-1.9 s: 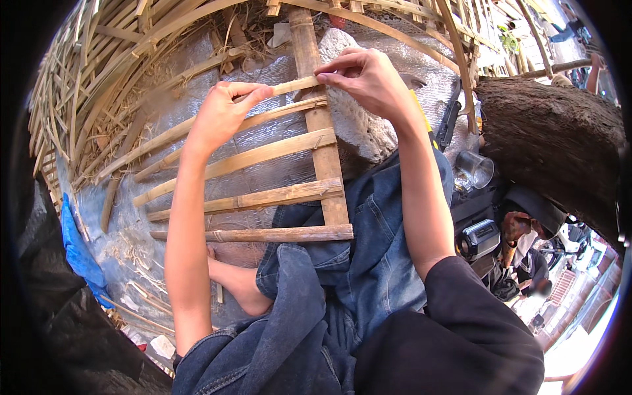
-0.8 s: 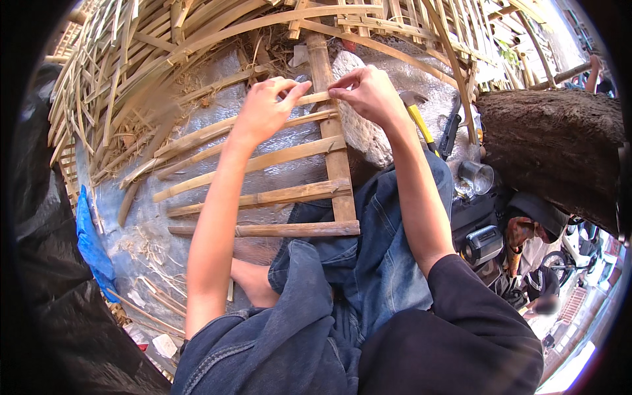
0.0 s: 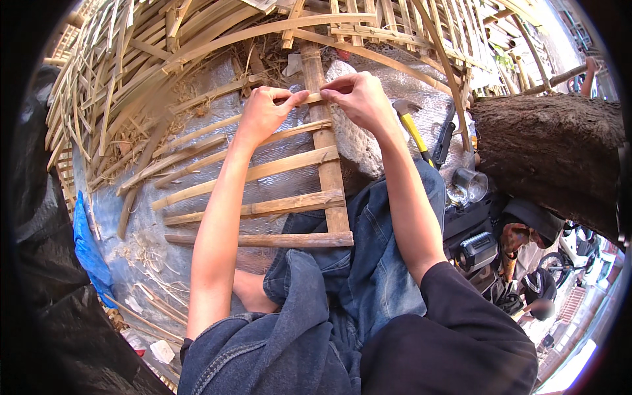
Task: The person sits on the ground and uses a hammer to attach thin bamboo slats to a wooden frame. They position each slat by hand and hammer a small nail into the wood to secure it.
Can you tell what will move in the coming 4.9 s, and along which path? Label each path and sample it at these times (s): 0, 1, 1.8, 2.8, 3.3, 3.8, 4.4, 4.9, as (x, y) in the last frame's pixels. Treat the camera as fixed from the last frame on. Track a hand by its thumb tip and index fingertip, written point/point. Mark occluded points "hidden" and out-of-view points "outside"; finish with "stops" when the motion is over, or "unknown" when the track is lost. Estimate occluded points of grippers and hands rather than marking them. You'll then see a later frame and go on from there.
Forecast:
thin bamboo slat: (229, 121) (227, 121) (219, 140) (214, 140) (209, 148) (212, 137) (213, 139) (216, 142)
bamboo frame with slats: (328, 166) (326, 160) (333, 177) (325, 169) (329, 169) (312, 165) (315, 162) (317, 163)
left hand: (305, 96)/(293, 100) (308, 91)/(295, 96) (315, 111)/(298, 120) (304, 113)/(284, 124) (308, 113)/(294, 120) (269, 109)/(283, 92) (281, 107)/(280, 94) (288, 106)/(284, 96)
right hand: (325, 92)/(328, 89) (339, 170)/(343, 172) (342, 193)/(339, 195) (337, 192)/(334, 195) (339, 190)/(336, 197) (341, 205)/(346, 194) (334, 212)/(336, 208) (336, 215)/(339, 211)

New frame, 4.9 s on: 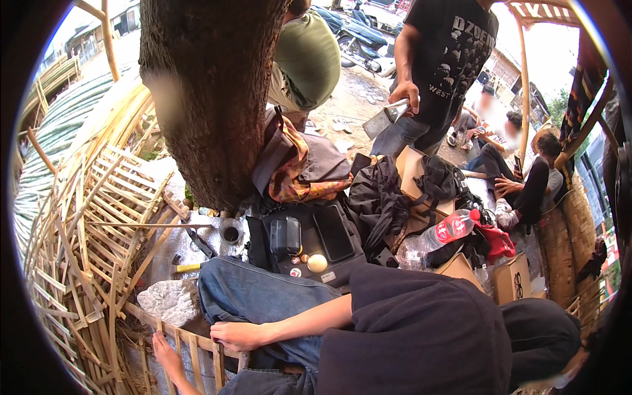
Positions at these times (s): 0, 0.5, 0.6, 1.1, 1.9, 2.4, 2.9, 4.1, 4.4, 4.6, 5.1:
machete with metal handle: (385, 118) (385, 118) (385, 118) (327, 135) (174, 330) (173, 294) (176, 246) (179, 266) stops
left hand: (159, 336)/(156, 333) (164, 349)/(155, 334) (164, 347)/(156, 332) (166, 348)/(158, 333) (163, 331)/(165, 337) (168, 336)/(165, 333) (168, 318)/(168, 317) outside outside outside outside
right hand: (220, 344)/(218, 341) (390, 133)/(390, 117) (406, 121)/(404, 99) (346, 142)/(344, 125) (227, 320)/(203, 298) (207, 287)/(187, 260) (189, 232)/(172, 233) (174, 324)/(155, 309) (173, 342)/(155, 322) stops

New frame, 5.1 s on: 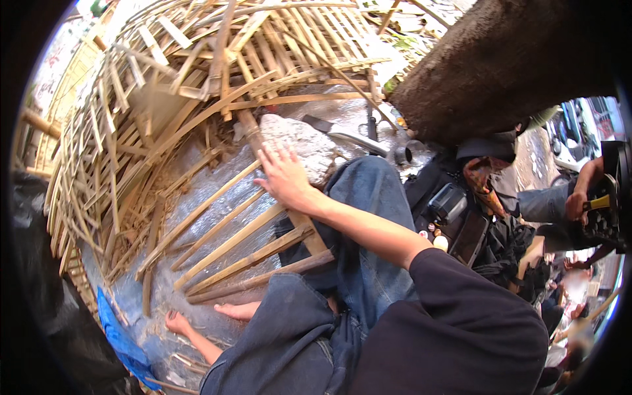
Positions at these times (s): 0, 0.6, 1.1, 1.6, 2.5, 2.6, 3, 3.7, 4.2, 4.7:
left hand: (177, 313)/(169, 308) (217, 298)/(216, 285) (265, 259)/(267, 247) (248, 260)/(252, 254) (259, 158)/(257, 155) stops
right hand: (255, 182)/(260, 150) (251, 182)/(258, 151) (243, 183)/(250, 150) (254, 175)/(256, 153) (274, 156)/(268, 146) (273, 157)/(268, 147) (288, 149)/(285, 136) (367, 136)/(382, 133) (369, 145)/(382, 140) (375, 135)/(386, 133)

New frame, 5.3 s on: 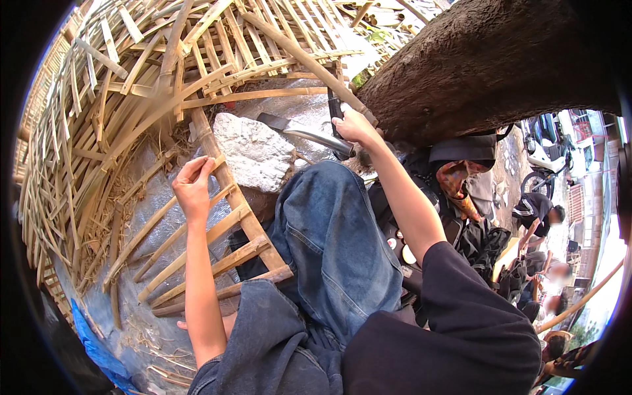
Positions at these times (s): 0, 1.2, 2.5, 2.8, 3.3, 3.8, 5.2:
black multi-tool hammer: (336, 114) (337, 109) (351, 220) (352, 230) (218, 168) (221, 148) (215, 146)
right hand: (335, 117)/(344, 114) (334, 114)/(340, 107) (357, 242)/(364, 210) (370, 231)/(354, 216) (242, 184)/(251, 162) (227, 146)/(237, 128) (222, 158)/(237, 144)

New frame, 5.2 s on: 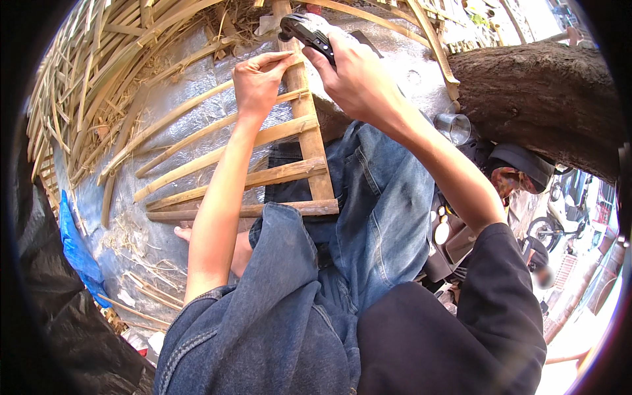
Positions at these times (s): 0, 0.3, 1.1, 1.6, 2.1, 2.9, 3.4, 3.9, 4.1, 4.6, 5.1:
black multi-tool hammer: (314, 38) (311, 53) (311, 41) (311, 54) (316, 54) (313, 47) (314, 48) (315, 44) (320, 29) (310, 31) (312, 46)
left hand: (292, 59)/(291, 53) (291, 58)/(291, 53) (290, 60)/(289, 55) (292, 60)/(291, 54) (295, 61)/(287, 48) (273, 66)/(242, 92) (276, 66)/(244, 92) (275, 65)/(245, 90) (271, 62)/(244, 88) stops
right hand: (307, 57)/(326, 51) (307, 59)/(326, 55) (308, 61)/(330, 63) (308, 57)/(329, 59) (313, 67)/(335, 69) (312, 61)/(335, 61) (314, 56)/(335, 59) (313, 54)/(328, 51) (315, 51)/(329, 50) (312, 51)/(329, 49) (313, 55)/(335, 57)

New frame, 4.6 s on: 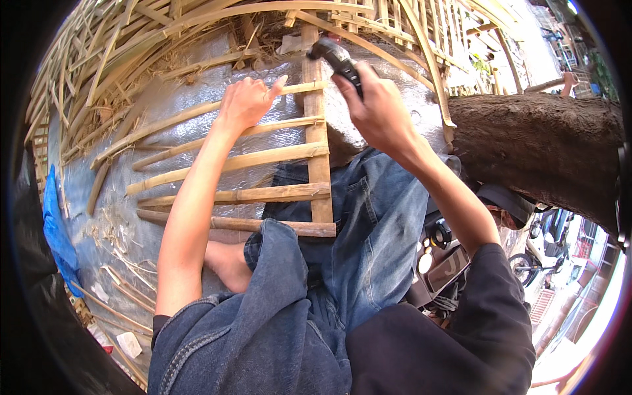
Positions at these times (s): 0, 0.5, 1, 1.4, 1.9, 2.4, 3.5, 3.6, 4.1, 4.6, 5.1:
black multi-tool hammer: (341, 62) (339, 76) (338, 83) (353, 57) (341, 60) (339, 74) (351, 54) (343, 68) (343, 64) (353, 59) (351, 65)

